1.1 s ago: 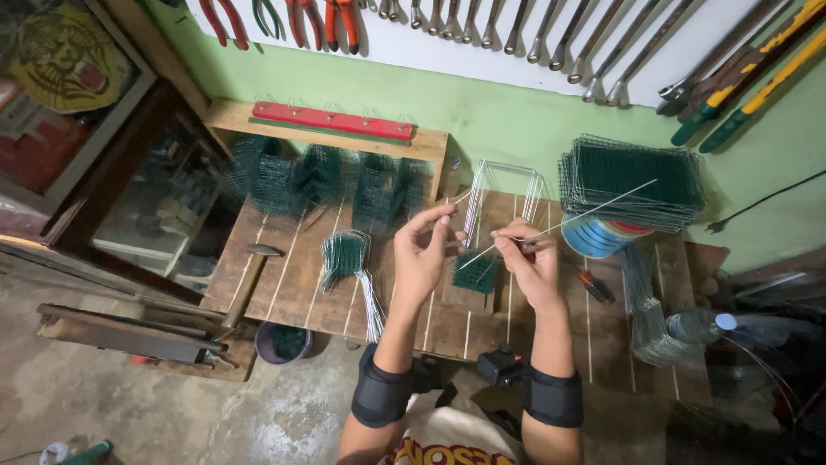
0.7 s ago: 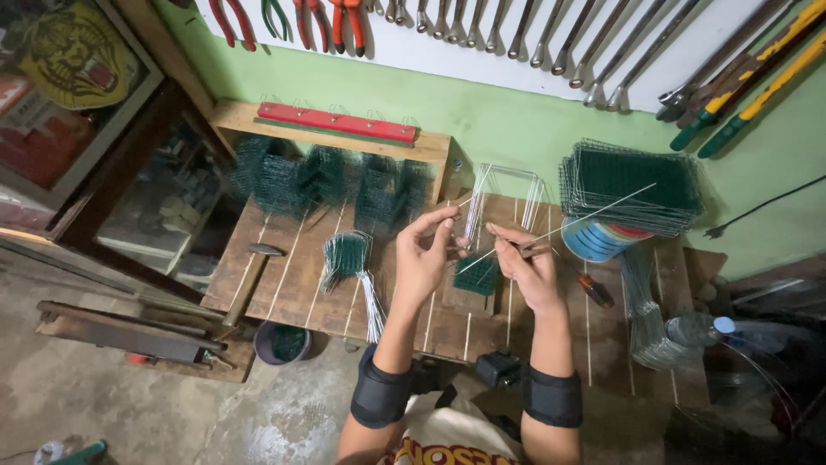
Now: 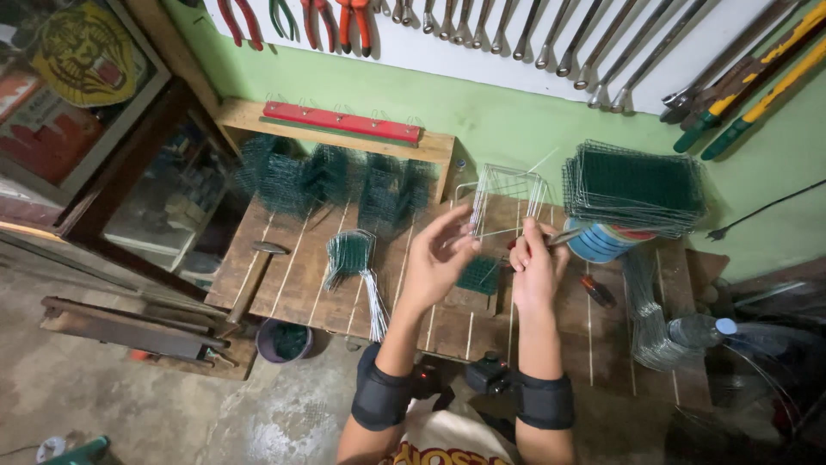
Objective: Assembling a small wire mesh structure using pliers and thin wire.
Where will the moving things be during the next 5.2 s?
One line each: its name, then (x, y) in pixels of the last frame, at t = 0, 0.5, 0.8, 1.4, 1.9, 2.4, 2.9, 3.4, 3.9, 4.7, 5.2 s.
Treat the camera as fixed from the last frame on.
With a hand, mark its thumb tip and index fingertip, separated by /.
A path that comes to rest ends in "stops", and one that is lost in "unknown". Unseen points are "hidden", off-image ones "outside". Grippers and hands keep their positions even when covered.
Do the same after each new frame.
bent silver wire frame: (493, 227) (496, 228) (493, 236) (491, 234) (487, 234) (482, 236) (484, 232) (484, 232) (483, 226) (475, 225) (471, 230)
metal pliers with red handles: (558, 239) (548, 249) (541, 261) (539, 259) (539, 253) (535, 257) (538, 254) (538, 249) (531, 247) (521, 256) (516, 258)
left hand: (474, 245)/(466, 210) (475, 240)/(471, 217) (462, 233)/(463, 222) (467, 240)/(461, 223) (475, 248)/(464, 215) (467, 240)/(459, 220) (466, 243)/(462, 216) (491, 246)/(481, 207) (483, 241)/(478, 213) (473, 236)/(467, 218) (465, 242)/(461, 223)
right hand: (530, 223)/(528, 229) (522, 228)/(522, 236) (515, 238)/(514, 238) (515, 237)/(510, 242) (514, 233)/(511, 239) (506, 236)/(504, 243) (511, 232)/(509, 243) (511, 231)/(506, 239) (507, 232)/(499, 229) (495, 236)/(490, 236) (491, 239)/(485, 244)

